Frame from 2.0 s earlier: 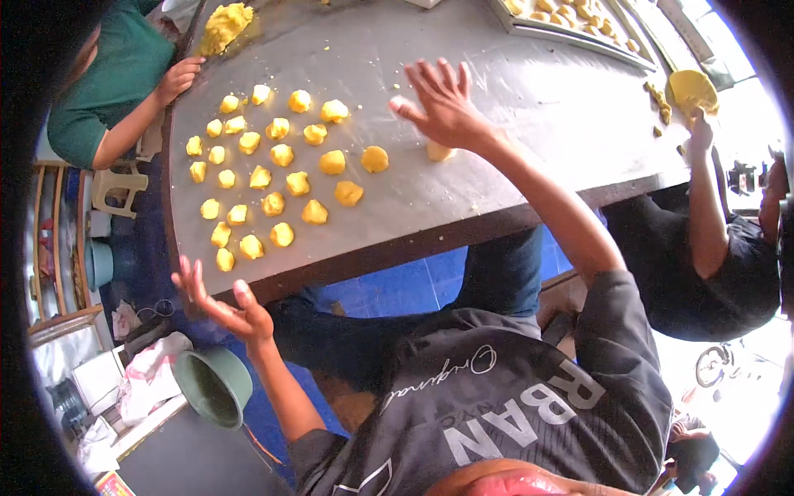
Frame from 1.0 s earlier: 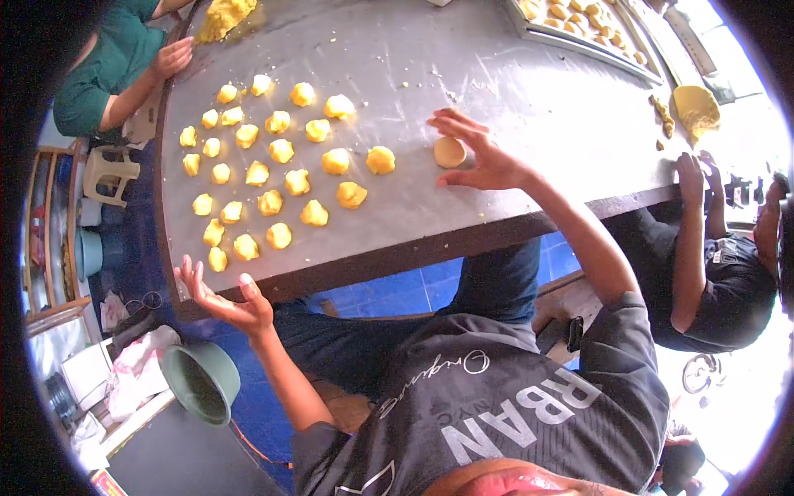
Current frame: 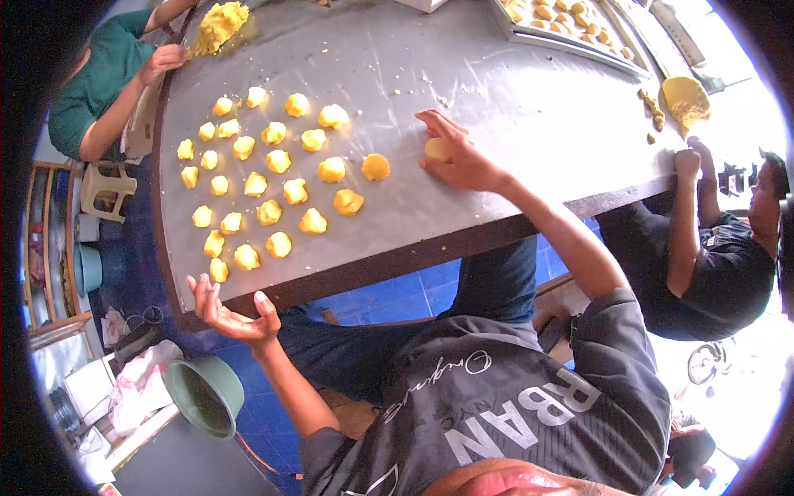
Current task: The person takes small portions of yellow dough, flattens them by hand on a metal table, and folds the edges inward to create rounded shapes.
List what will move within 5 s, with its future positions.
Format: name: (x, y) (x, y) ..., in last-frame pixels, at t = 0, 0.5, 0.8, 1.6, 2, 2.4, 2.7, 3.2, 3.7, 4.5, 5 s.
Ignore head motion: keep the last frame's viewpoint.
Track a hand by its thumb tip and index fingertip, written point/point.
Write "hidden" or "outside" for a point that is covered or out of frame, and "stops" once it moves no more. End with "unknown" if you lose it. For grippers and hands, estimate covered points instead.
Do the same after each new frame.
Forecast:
smooth pale dough ball: (438, 150) (445, 161) (447, 162) (445, 156) (445, 152) (449, 152) (449, 156) (447, 158) (448, 164) (456, 159) (455, 163)
left hand: (255, 293)/(212, 286) (260, 294)/(224, 282) (261, 294)/(225, 281) (259, 295)/(225, 286) (257, 296)/(223, 289) (256, 295)/(223, 289) (256, 295)/(224, 289) (253, 297)/(221, 291) (254, 297)/(225, 288) (259, 296)/(231, 285) (259, 295)/(231, 284)
right hand: (421, 169)/(420, 113) (445, 176)/(427, 156) (439, 185)/(427, 152) (429, 179)/(423, 131) (435, 175)/(425, 133) (435, 171)/(433, 127) (434, 184)/(426, 146) (434, 180)/(422, 120) (448, 191)/(434, 160) (465, 185)/(446, 156) (460, 183)/(451, 154)

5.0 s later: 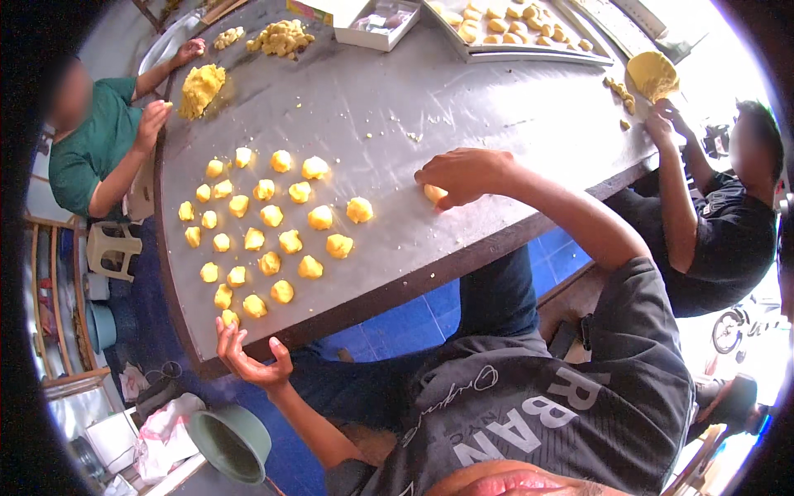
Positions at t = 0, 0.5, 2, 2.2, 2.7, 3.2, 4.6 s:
smooth pale dough ball: (434, 192) (471, 135) hidden hidden hidden hidden hidden
pale dough wrapper piece: hidden hidden hidden hidden hidden (394, 125) (432, 169)
left hand: (270, 339)/(243, 331) (271, 341)/(243, 331) (286, 356)/(248, 351) (299, 366)/(258, 357) (290, 354)/(250, 346) (277, 353)/(249, 349) (273, 341)/(241, 333)
right hand: (442, 210)/(430, 184) (478, 136)/(456, 127) (295, 32)/(300, 27) (317, 20)/(319, 13) (300, 22)/(307, 20) (386, 119)/(380, 116) (377, 154)/(378, 107)

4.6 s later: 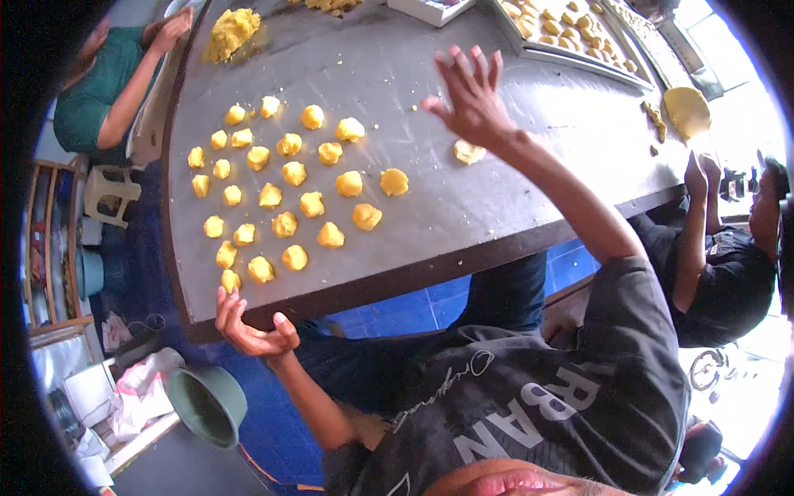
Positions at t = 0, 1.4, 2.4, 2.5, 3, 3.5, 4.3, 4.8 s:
pale dough wrapper piece: (468, 151) (468, 151) (468, 158) (468, 155) (466, 160) (469, 154) (468, 155) (452, 197)
left hand: (276, 311)/(241, 300) (274, 316)/(240, 302) (275, 321)/(240, 304) (274, 321)/(240, 303) (273, 323)/(241, 303) (272, 324)/(239, 304) (263, 328)/(235, 305) (366, 244)/(354, 264)
right hand: (414, 127)/(423, 80) (420, 126)/(431, 80) (426, 114)/(436, 72) (419, 123)/(427, 77) (428, 147)/(425, 95) (451, 109)/(452, 83) (471, 142)/(458, 108) (465, 189)/(443, 156)

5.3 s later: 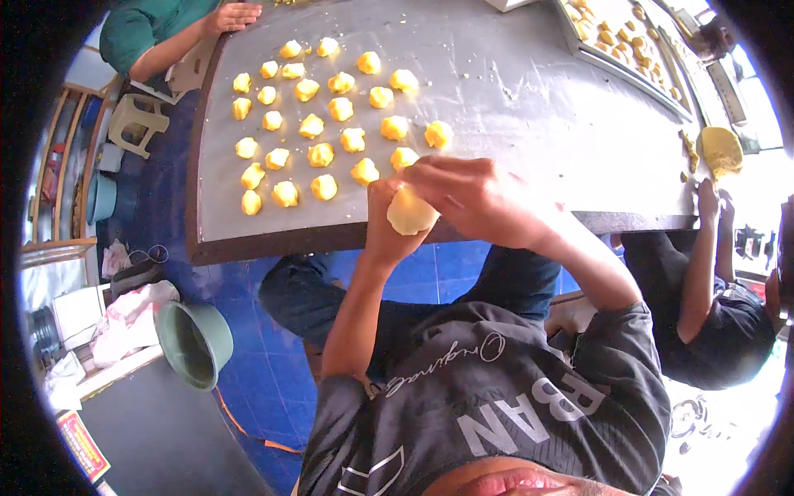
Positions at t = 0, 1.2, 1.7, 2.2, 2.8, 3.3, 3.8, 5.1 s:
pale dough wrapper piece: (412, 211) (400, 207) (399, 199) (394, 200) (404, 199) (400, 196) (391, 188) (404, 194)
yellow filling ball: (438, 134) (402, 198) (399, 191) (396, 196) (406, 196) (401, 195) (391, 186) (404, 192)
left hand: (444, 198)/(431, 191) (431, 186)/(413, 185) (425, 170)/(404, 176) (432, 186)/(415, 176) (438, 197)/(426, 167) (432, 204)/(419, 180) (426, 185)/(412, 172) (431, 185)/(414, 172)
right hand: (429, 220)/(410, 190) (394, 199)/(397, 134) (406, 197)/(406, 141) (409, 207)/(394, 179) (399, 193)/(398, 174) (395, 196)/(394, 136) (402, 185)/(390, 134) (382, 171)/(395, 95)

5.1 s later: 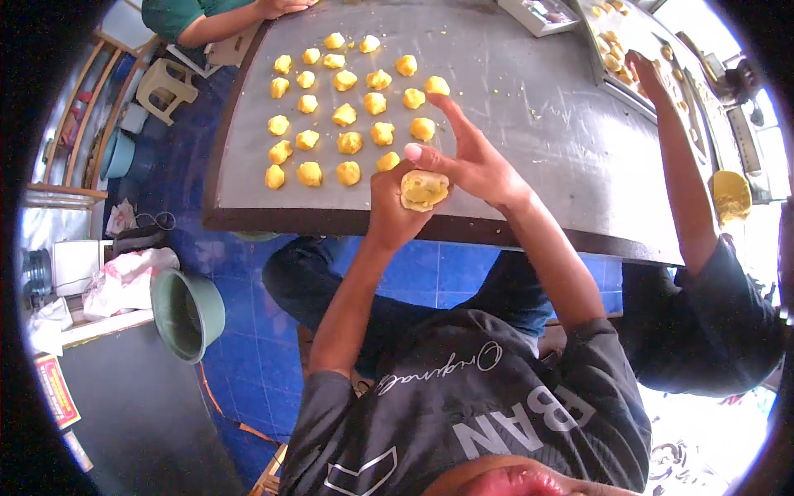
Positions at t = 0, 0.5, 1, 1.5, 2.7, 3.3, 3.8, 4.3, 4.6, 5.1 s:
pale dough wrapper piece: (423, 190) (421, 187) (414, 188) (405, 186) (402, 179) (402, 176) (408, 165) (406, 172) (405, 168) (405, 160)
yellow filling ball: (423, 190) (419, 193) (419, 194) (407, 194) hidden hidden hidden hidden hidden hidden
left hand: (450, 186)/(435, 172) (448, 189)/(435, 176) (448, 185)/(429, 171) (440, 177)/(420, 170) (442, 189)/(422, 180) (445, 192)/(427, 178) (439, 180)/(425, 160) (434, 181)/(425, 171) (432, 170)/(420, 160) (435, 168)/(420, 151)
right hand: (408, 163)/(429, 98) (415, 193)/(426, 115) (428, 157)/(445, 109) (406, 171)/(431, 109) (406, 201)/(396, 109) (404, 187)/(392, 110) (400, 193)/(399, 115) (401, 187)/(406, 117) (389, 184)/(401, 117) (399, 174)/(401, 121)

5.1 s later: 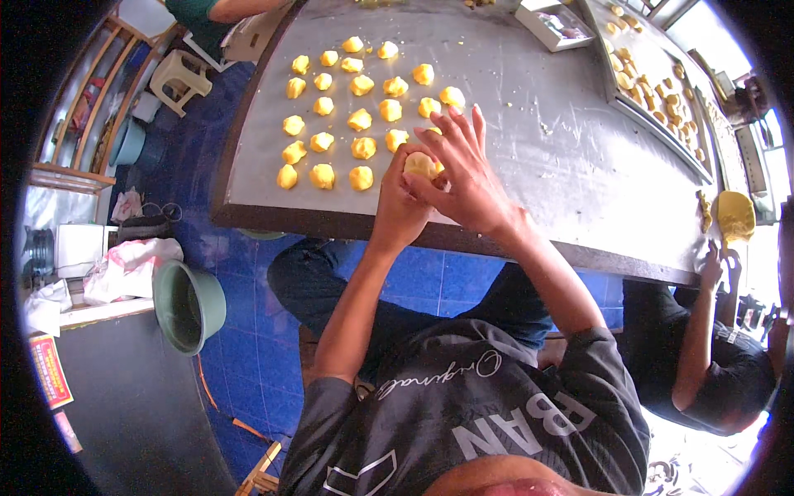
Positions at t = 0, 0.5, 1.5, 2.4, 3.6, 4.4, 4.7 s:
pale dough wrapper piece: (419, 167) (416, 172) (416, 186) (409, 170) (419, 181) (458, 159) (507, 155)
left hand: (449, 177)/(435, 159) (448, 181)/(433, 164) (449, 194)/(439, 182) (444, 186)/(427, 167) (457, 193)/(443, 185) (495, 169)/(474, 155) (511, 157)/(511, 128)
right hand: (413, 181)/(419, 129) (415, 170)/(435, 115) (419, 180)/(426, 106) (426, 186)/(431, 104) (411, 183)/(426, 120) (565, 154)/(567, 121) (611, 181)/(621, 162)

